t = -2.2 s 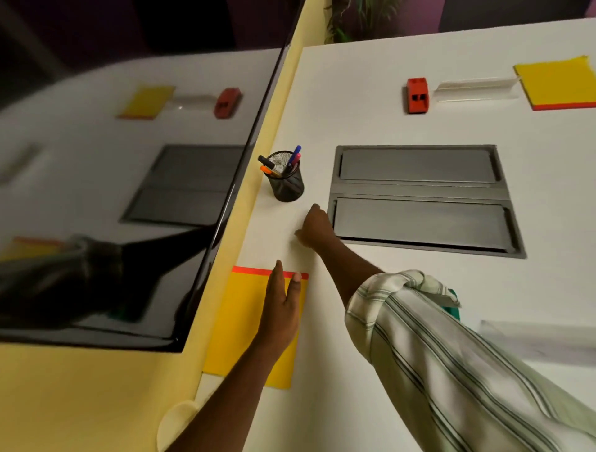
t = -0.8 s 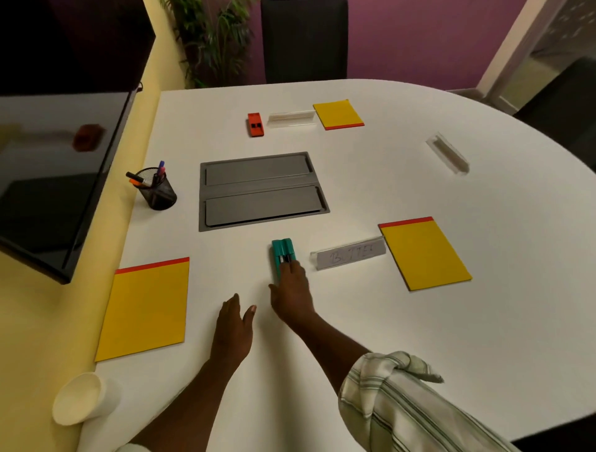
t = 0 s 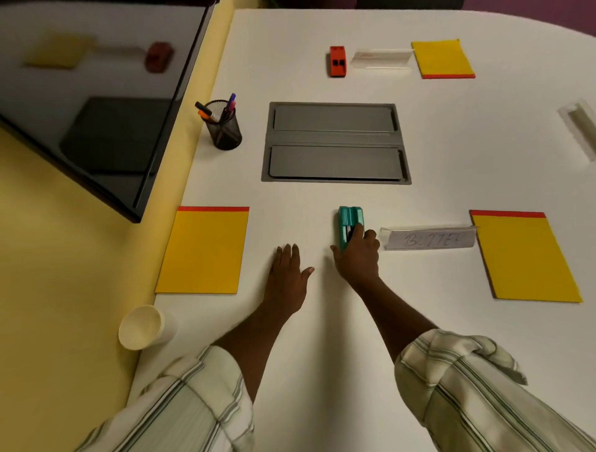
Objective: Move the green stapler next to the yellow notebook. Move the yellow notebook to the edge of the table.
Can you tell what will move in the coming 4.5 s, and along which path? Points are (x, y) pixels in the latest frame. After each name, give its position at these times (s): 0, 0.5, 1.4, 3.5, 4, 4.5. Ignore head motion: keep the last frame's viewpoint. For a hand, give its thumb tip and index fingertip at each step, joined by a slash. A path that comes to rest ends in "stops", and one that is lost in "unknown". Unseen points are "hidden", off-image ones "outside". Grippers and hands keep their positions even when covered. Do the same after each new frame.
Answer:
green stapler: (351, 228) (348, 224) (227, 173) (204, 188) (213, 185) (213, 185)
left hand: (309, 267)/(290, 245) (303, 244)/(286, 224) (293, 244)/(285, 227) unknown
right hand: (333, 246)/(359, 226) (337, 238)/(359, 217) (233, 187)/(232, 161) (212, 199)/(212, 164) (258, 210)/(270, 183) (344, 231)/(364, 209)

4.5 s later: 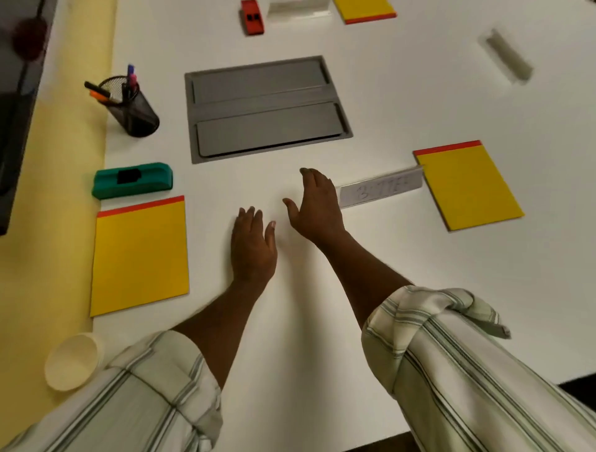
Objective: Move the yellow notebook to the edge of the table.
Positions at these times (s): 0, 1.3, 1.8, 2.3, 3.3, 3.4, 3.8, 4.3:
yellow notebook with red binding: (468, 185) (450, 189) (443, 195) (467, 178) (288, 185) (270, 192) (205, 228) (166, 246)
left hand: (275, 224)/(262, 215) (449, 206)/(432, 202) unknown
right hand: (291, 197)/(308, 169) (492, 181)/(516, 182) (499, 177)/(513, 188) (523, 157)/(529, 171) (335, 167)/(342, 170) (309, 178)/(317, 180) (236, 219)/(243, 217) (200, 243)/(204, 232)

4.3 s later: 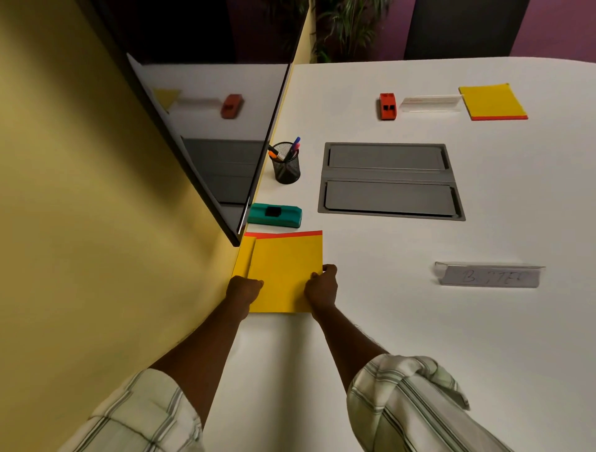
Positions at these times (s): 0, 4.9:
yellow notebook with red binding: (285, 273) (266, 271)
left hand: (261, 282)/(250, 288) (273, 296)/(259, 290)
right hand: (317, 279)/(320, 271) (275, 240)/(279, 232)

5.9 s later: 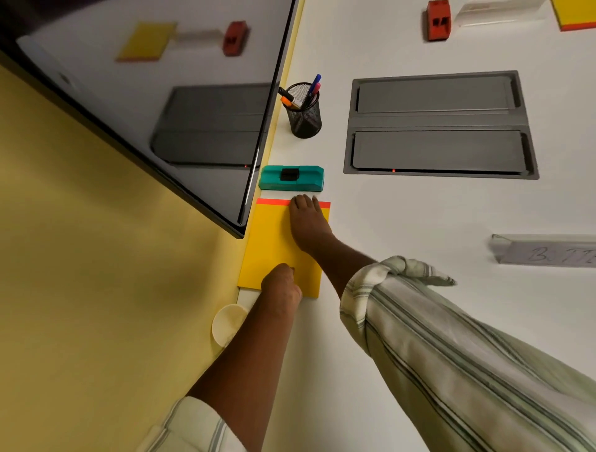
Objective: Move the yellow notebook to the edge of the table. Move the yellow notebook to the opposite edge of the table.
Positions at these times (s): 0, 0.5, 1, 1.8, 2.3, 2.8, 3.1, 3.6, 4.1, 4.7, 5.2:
left hand: (295, 269)/(279, 272) (310, 284)/(300, 297) (364, 357)/(337, 334) unknown
right hand: (297, 217)/(296, 197) (329, 252)/(337, 229) (381, 339)/(404, 303) unknown

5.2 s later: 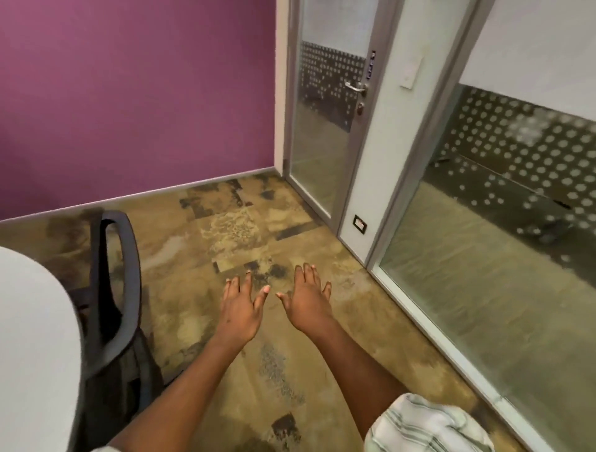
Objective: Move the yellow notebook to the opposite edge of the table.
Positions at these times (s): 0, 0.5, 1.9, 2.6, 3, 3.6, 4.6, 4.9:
left hand: (265, 281)/(246, 266) (252, 204)/(238, 202) (135, 139)/(120, 144) (29, 143)/(8, 152) outside outside outside outside
right hand: (280, 283)/(299, 258) (261, 206)/(272, 190) (142, 135)/(142, 124) (37, 145)/(30, 135) outside outside outside outside

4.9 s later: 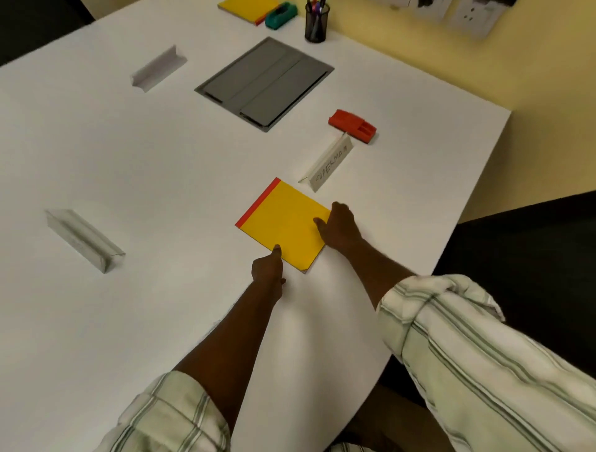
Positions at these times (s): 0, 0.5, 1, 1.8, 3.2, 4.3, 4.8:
yellow notebook with red binding: (286, 223) (285, 225) (288, 243) (266, 304) outside outside outside
left hand: (277, 246)/(272, 260) (279, 241)/(274, 256) (283, 265)/(274, 270) (235, 358)/(222, 339) outside outside outside
right hand: (315, 218)/(335, 205) (311, 209)/(325, 201) (312, 222)/(334, 222) (306, 321)/(329, 302) outside outside outside

